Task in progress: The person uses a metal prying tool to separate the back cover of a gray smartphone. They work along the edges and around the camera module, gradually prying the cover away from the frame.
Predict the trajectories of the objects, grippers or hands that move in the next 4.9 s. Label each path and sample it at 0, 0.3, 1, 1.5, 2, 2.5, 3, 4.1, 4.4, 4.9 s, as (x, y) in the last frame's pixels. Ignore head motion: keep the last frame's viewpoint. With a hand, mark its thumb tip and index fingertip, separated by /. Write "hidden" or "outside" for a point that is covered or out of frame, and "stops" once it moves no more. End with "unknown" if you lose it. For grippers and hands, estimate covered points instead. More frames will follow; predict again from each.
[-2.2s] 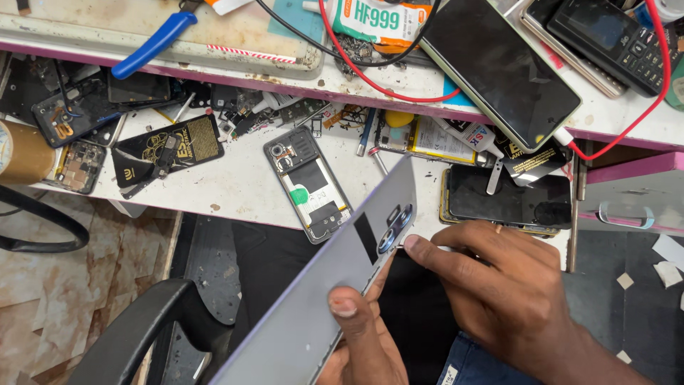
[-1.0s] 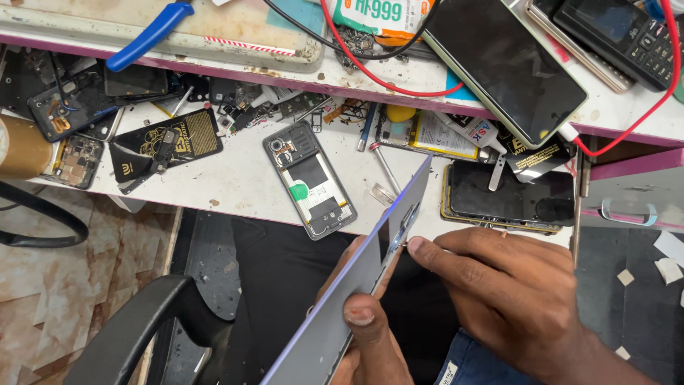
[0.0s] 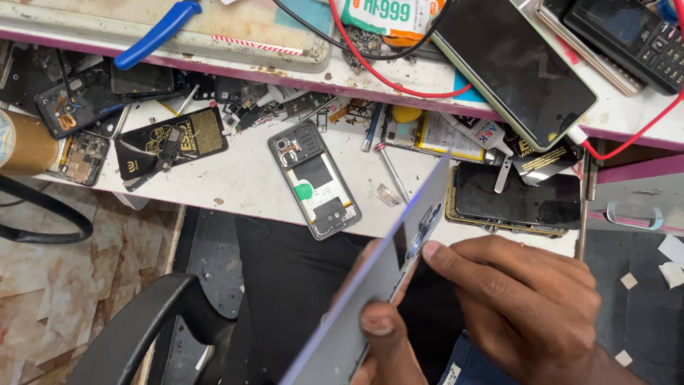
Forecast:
gray phone back cover: (367, 287) (380, 291) (388, 284) (412, 286) (389, 296) (352, 283) (354, 286) (331, 282) (334, 277) (324, 287)
thin metal prying tool: hidden hidden (424, 271) (418, 278) (413, 285) (440, 277) (425, 279) (421, 276) (435, 284) (448, 288)
left hand: (373, 314)/(369, 254) (372, 300)/(389, 256) (352, 309)/(366, 257) (393, 333)/(399, 246) (374, 334)/(391, 252) (350, 310)/(352, 253) (340, 310)/(345, 257) (329, 316)/(333, 260) (325, 315)/(330, 258) (340, 309)/(340, 255)
right hand: (458, 266)/(437, 240) (405, 306)/(410, 286) (442, 275)/(441, 263) (444, 285)/(439, 276) (438, 304)/(433, 281) (441, 288)/(443, 266) (442, 290)/(433, 265) (433, 287)/(434, 269) (439, 294)/(445, 275) (457, 290)/(471, 277)

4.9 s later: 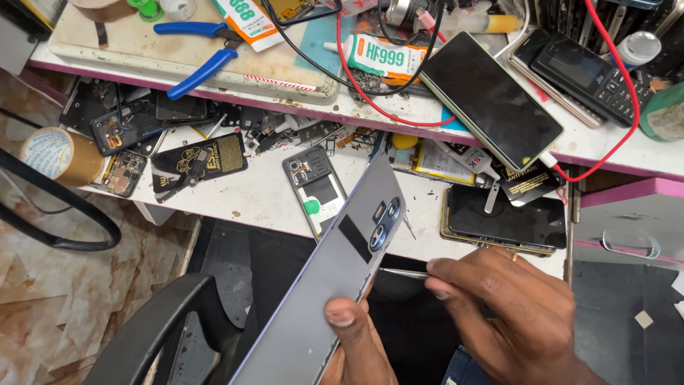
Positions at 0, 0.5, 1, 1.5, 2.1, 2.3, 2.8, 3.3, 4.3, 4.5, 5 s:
gray phone back cover: (321, 280) (329, 277) (333, 250) (343, 303) (352, 315) (342, 313) (339, 289) (347, 300) (350, 290) (366, 292) (365, 257)
thin metal prying tool: (423, 275) (417, 270) (423, 282) hidden hidden hidden (432, 290) (411, 291) (406, 292) (396, 314) (516, 254)
left hand: (332, 293)/(337, 257) (351, 286)/(345, 250) (344, 273)/(347, 226) (381, 312)/(381, 253) (379, 321)/(382, 265) (369, 321)/(369, 262) (378, 308)/(364, 247) (370, 305)/(395, 259) (337, 343)/(383, 242) (341, 345)/(419, 252) (337, 275)/(336, 236)
right hand: (431, 278)/(441, 265) (431, 280)/(434, 266) (439, 294)/(435, 278) (462, 319)/(419, 279) (444, 332)/(415, 302) (446, 336)/(422, 305) (439, 302)/(441, 282) (446, 313)/(424, 286) (433, 313)/(420, 291) (425, 326)/(418, 315) (469, 256)/(495, 237)

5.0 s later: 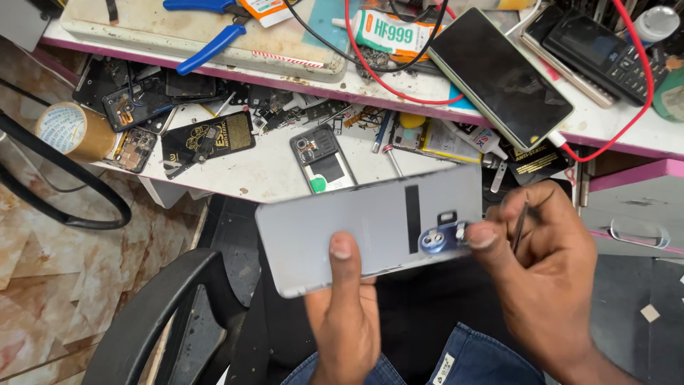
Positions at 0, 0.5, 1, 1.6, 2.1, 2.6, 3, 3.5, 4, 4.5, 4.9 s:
gray phone back cover: (369, 230) (369, 257) (408, 259) (411, 271) (364, 184) (354, 181) (372, 179) (370, 195) (369, 190) (388, 199) (375, 203)
thin metal prying tool: (519, 227) (449, 210) (472, 225) hidden hidden (411, 251) (416, 248) (402, 242) (398, 247) (395, 248) (392, 247)
left hand: (340, 244)/(340, 210) (370, 243)/(360, 224) (325, 231)/(323, 223) (369, 252)/(368, 217) (366, 236)/(351, 220) (357, 235)/(358, 201) (373, 238)/(372, 210) (378, 246)/(373, 220) (374, 245)/(366, 213) (385, 253)/(380, 221) (382, 257)/(373, 228)
right hand: (472, 228)/(498, 212) (447, 223)/(435, 205) (441, 225)/(448, 251) (424, 252)/(425, 249) (440, 240)/(434, 216) (407, 265)/(402, 247) (409, 256)/(404, 244) (405, 250)/(398, 249) (406, 254)/(395, 244) (402, 251)/(397, 251) (399, 254)/(395, 255)

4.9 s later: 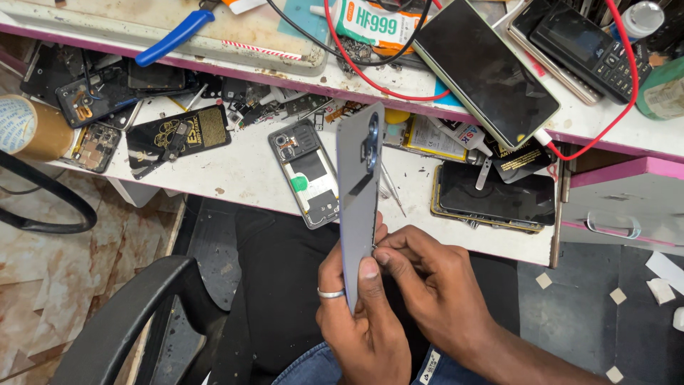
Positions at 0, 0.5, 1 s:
gray phone back cover: (359, 203) (318, 198) (326, 196)
left hand: (367, 262)/(357, 230) (348, 255)/(332, 223) (353, 252)/(343, 225)
right hand: (384, 255)/(380, 256) (390, 243)/(377, 247) (381, 253)/(372, 241)

